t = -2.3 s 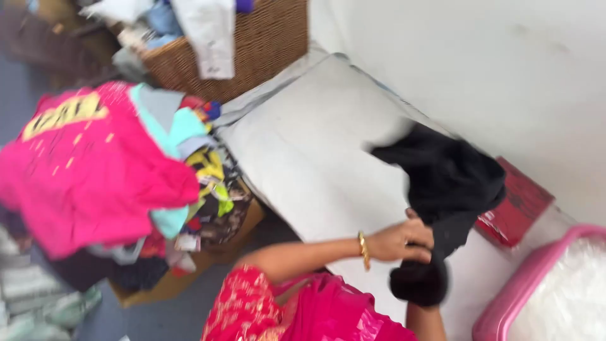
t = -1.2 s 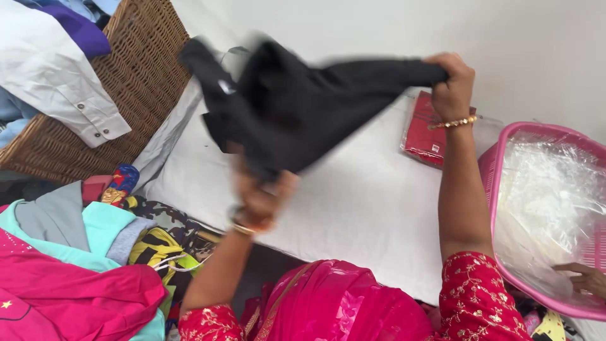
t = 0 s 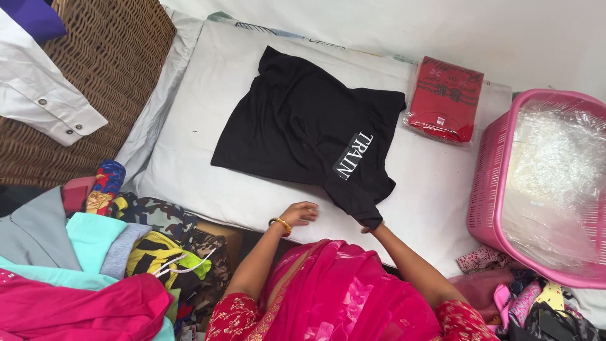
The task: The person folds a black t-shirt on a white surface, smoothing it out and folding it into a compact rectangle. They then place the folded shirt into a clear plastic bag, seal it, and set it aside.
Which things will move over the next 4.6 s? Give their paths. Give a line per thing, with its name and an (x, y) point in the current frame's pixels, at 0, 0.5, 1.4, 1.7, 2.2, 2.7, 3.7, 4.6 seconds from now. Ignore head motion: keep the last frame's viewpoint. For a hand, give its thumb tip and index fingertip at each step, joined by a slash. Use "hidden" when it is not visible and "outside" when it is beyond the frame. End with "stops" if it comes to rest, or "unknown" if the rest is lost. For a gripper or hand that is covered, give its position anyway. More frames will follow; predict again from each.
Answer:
black polo t-shirt: (311, 128) (313, 133) (361, 78) (346, 148) (332, 155) (334, 149) (339, 179) (333, 186)
left hand: (316, 213)/(321, 209) (260, 174)/(230, 169) (208, 43)/(200, 41) (221, 178)/(225, 173) (247, 178)/(242, 178) (246, 182)/(239, 180) (233, 198)/(227, 182) (235, 214)/(215, 202)
right hand: (350, 206)/(347, 192) (394, 206)/(392, 202) (555, 93)/(548, 96) (479, 208)/(473, 204) (425, 192)/(428, 196) (417, 195)/(425, 190) (447, 231)/(447, 229) (435, 246)/(438, 252)

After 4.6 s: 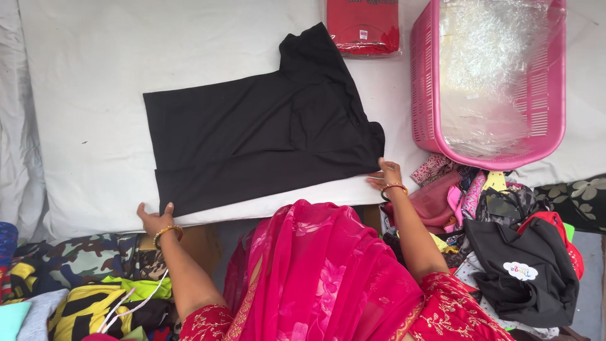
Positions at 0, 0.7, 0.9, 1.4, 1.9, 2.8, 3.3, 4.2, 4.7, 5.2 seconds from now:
black polo t-shirt: (267, 135) (264, 132) (258, 131) (258, 132) (260, 133) (269, 126) (266, 119) (276, 139) (275, 148) (274, 147)
left hand: (177, 205)/(148, 201) (178, 201)/(164, 193) (170, 192)/(150, 179) (168, 190)/(153, 185) (168, 209)/(159, 207) (197, 157)/(177, 145) (185, 93)/(171, 63) (174, 140)/(181, 137) (176, 160)/(181, 150) (293, 159)/(299, 145)
right hand: (383, 157)/(387, 159) (363, 163)/(371, 152) (356, 163)/(365, 154) (365, 161)/(369, 156) (371, 165)/(376, 163) (349, 120)/(347, 113) (315, 28)/(320, 1) (359, 136)/(355, 128) (369, 162)/(364, 160) (344, 154)/(346, 139)

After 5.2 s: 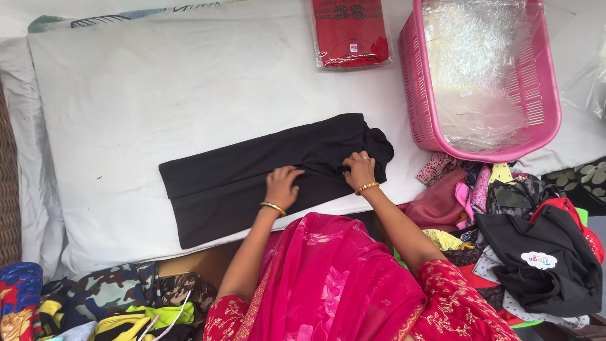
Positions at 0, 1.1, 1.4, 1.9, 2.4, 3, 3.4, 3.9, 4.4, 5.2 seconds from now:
black polo t-shirt: (275, 177) (270, 179) (267, 182) (263, 182) (264, 185) (264, 179) (267, 181) (264, 180) (263, 188) (262, 176)
left hand: (294, 187)/(299, 173) (315, 190)/(317, 191) (319, 194)/(319, 181) (308, 187)/(308, 181) (304, 188)/(301, 170) (167, 197)/(153, 207) (174, 211)/(148, 216) (182, 206)/(152, 200) (199, 190)/(186, 168) (160, 185)/(146, 183)
right hand: (345, 175)/(345, 161) (352, 198)/(349, 192) (350, 197)/(348, 191) (335, 174)/(338, 163) (342, 170)/(340, 155) (333, 176)/(337, 152) (347, 170)/(349, 157) (349, 156)/(353, 145) (341, 134)/(333, 119) (347, 117)/(348, 101)

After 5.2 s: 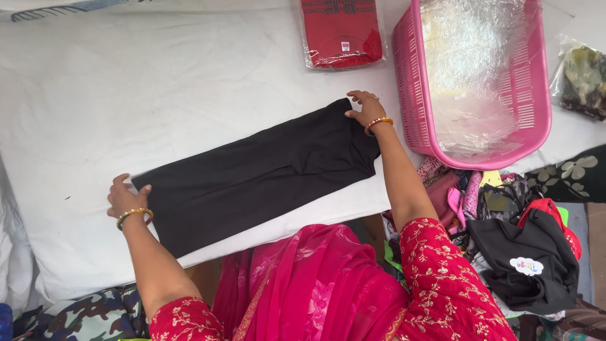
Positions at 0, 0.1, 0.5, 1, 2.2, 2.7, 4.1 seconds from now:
black polo t-shirt: (260, 177) (260, 177) (266, 172) (260, 173) (308, 156) (301, 152) (330, 146)
left hand: (152, 187)/(137, 186) (163, 192)/(134, 181) (171, 211)/(144, 222) (155, 211)/(147, 218) (293, 144)/(303, 134) (281, 131)/(278, 118) (329, 108)/(329, 102)
right hand: (349, 114)/(350, 97) (358, 119)/(361, 102) (375, 148)/(389, 142) (341, 150)/(349, 129) (311, 163)/(316, 151) (314, 188)/(327, 170) (352, 178)/(359, 175)

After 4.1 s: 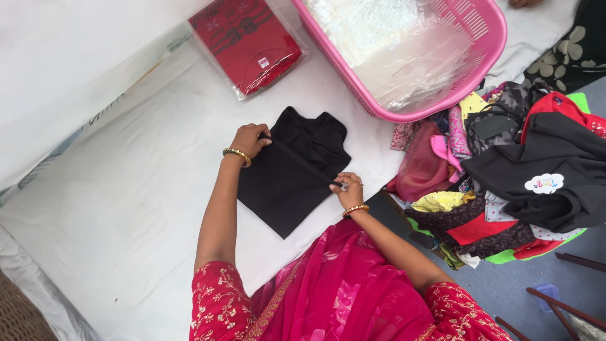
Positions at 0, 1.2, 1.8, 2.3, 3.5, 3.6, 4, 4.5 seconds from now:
black polo t-shirt: (292, 170) (284, 128) (280, 157) (285, 158) (278, 160) (281, 159) (280, 158) (283, 154)
left hand: (269, 141)/(266, 136) (245, 165)/(247, 157) (288, 193)/(274, 187) (293, 199)/(285, 198) (297, 211)/(298, 203) (295, 209)/(296, 203) (280, 206)/(280, 197) (267, 195)/(256, 188)
right hand: (331, 185)/(335, 179) (338, 140)/(335, 135) (321, 184)/(321, 172) (317, 186)/(324, 187) (315, 185)/(312, 177) (318, 199)/(309, 191) (332, 180)/(325, 170) (330, 167)/(337, 166)

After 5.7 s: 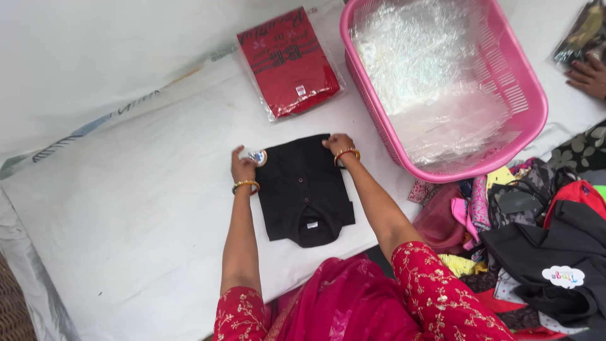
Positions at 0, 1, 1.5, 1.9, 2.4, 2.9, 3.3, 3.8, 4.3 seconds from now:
black polo t-shirt: (303, 189) (303, 197) (305, 190) (308, 189) (298, 165) (297, 179) (299, 186) (305, 189) (307, 191)
left hand: (256, 157)/(241, 146) (287, 227)/(278, 213) (281, 220)/(272, 213) (272, 179)/(264, 177) (255, 143)/(254, 145) (273, 212)/(262, 204) (277, 220)/(263, 212) (276, 224)/(267, 216) (278, 231)/(267, 221)
right hand: (323, 138)/(330, 139) (344, 215)/(350, 207) (343, 202)/(349, 196) (333, 163)/(340, 153) (323, 118)/(333, 121) (336, 197)/(342, 180) (340, 206)/(347, 187) (350, 204)/(352, 196) (353, 208)/(356, 201)

